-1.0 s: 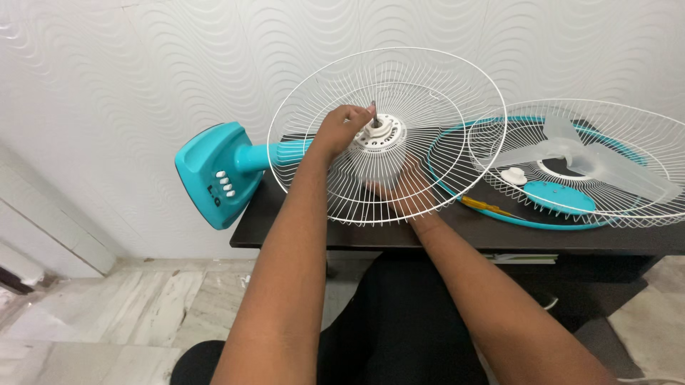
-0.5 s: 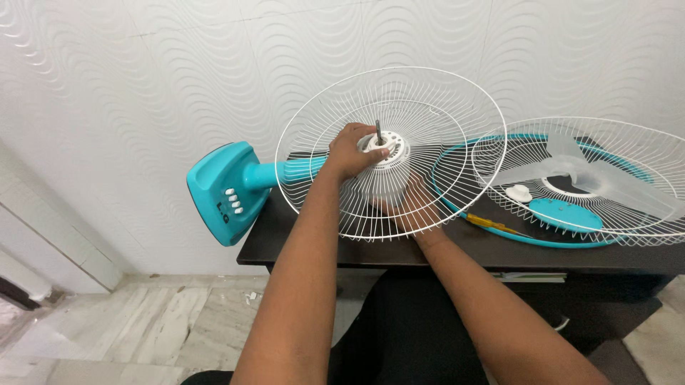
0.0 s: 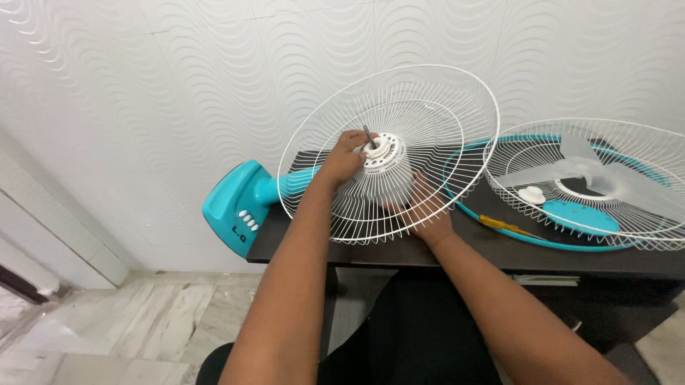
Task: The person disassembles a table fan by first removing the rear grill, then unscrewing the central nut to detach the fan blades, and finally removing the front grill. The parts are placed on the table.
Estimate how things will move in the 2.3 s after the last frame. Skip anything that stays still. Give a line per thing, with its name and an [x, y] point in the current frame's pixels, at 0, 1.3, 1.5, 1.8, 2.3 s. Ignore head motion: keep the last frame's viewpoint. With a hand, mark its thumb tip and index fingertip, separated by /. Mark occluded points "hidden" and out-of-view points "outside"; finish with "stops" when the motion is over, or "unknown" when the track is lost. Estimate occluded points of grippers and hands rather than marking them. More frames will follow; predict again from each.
white plastic grill lock nut: [375, 149] [386, 141] [387, 140] [388, 142] [378, 140]
left hand: [363, 154]/[376, 135] [377, 146]/[376, 138] [377, 148]/[376, 140] [378, 150]/[375, 140] [370, 148]/[366, 134]
right hand: [383, 206]/[418, 171] [382, 200]/[416, 173] [381, 197]/[416, 174] [382, 197]/[417, 174] [391, 203]/[387, 187]

